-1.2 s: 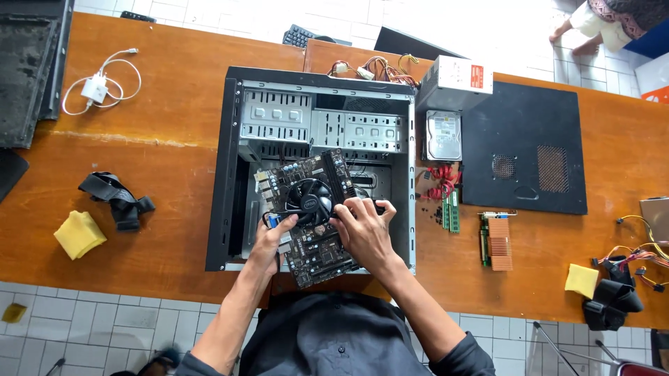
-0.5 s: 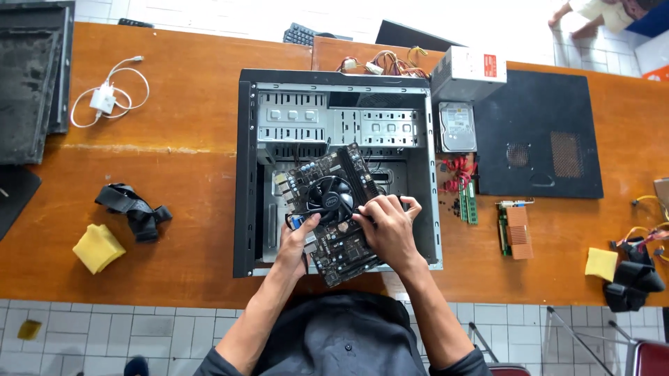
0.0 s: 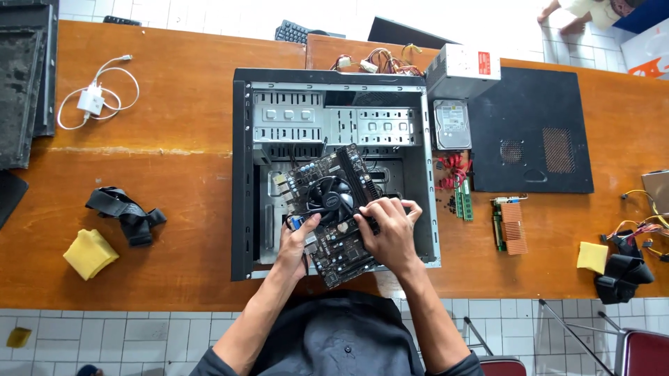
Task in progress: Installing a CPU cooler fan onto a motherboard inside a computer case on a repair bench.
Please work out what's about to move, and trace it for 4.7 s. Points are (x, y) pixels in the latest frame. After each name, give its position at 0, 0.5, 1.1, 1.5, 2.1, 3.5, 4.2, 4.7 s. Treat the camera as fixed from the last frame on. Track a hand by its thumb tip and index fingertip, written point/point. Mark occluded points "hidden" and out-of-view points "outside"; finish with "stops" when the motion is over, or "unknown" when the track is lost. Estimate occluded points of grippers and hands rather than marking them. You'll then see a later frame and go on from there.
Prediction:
black motherboard with CPU cooler fan: (333, 215) (344, 219) (357, 228) (356, 225) (357, 225) (349, 229) (349, 230) (355, 224)
left hand: (332, 207)/(322, 198) (331, 219)/(322, 204) (339, 224)/(329, 211) (340, 236)/(315, 207) (342, 231)/(331, 211) (328, 217)/(319, 222) (327, 217)/(318, 226) (322, 214)/(322, 219)
right hand: (357, 213)/(361, 214) (365, 215)/(373, 186) (372, 214)/(373, 209) (386, 220)/(390, 203) (375, 218)/(384, 194) (376, 224)/(380, 202) (370, 225)/(382, 201) (394, 208)/(389, 202)

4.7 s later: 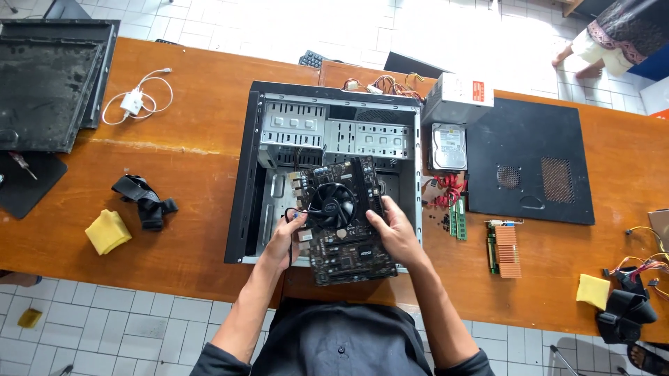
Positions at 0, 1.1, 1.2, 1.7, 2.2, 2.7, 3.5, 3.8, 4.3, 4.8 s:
black motherboard with CPU cooler fan: (342, 221) (364, 231) (360, 230) (330, 238) (327, 261) (321, 252) (322, 238) stops
left hand: (311, 207)/(311, 211) (270, 223)/(271, 228) (300, 230)/(299, 228) (309, 229)/(296, 186) (316, 241)/(323, 201) (297, 233)/(304, 212) (297, 229)/(297, 204) (298, 231)/(293, 202) (302, 216)/(288, 203) (298, 218)/(287, 201)
right hand: (380, 212)/(377, 207) (395, 216)/(392, 208) (390, 222)/(387, 214) (397, 205)/(393, 205) (314, 198)/(303, 198) (343, 190)/(336, 182) (362, 205)/(366, 204) (361, 207)/(363, 203) (355, 211)/(355, 209) (361, 214)/(359, 206)

